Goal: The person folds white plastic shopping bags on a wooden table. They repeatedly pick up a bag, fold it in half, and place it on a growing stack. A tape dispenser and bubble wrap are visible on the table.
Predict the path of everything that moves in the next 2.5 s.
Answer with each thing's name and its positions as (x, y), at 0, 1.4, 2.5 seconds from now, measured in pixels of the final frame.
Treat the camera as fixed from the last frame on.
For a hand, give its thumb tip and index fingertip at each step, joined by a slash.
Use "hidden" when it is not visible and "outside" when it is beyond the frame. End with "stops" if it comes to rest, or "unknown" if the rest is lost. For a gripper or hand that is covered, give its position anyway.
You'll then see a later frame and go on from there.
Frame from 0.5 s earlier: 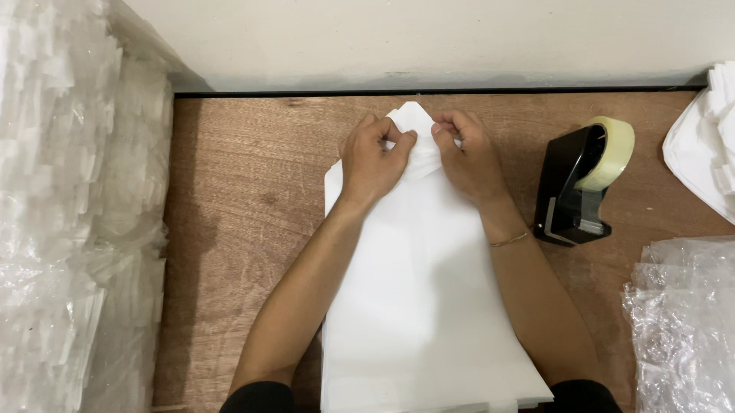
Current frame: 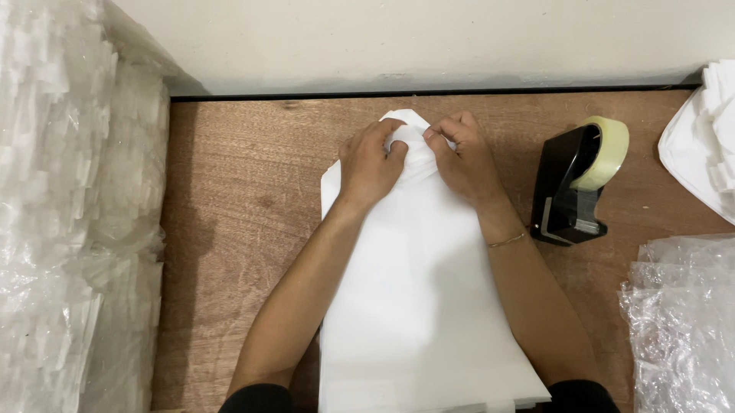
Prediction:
left hand: (399, 146)/(404, 128) (401, 146)/(400, 116) (401, 149)/(402, 150)

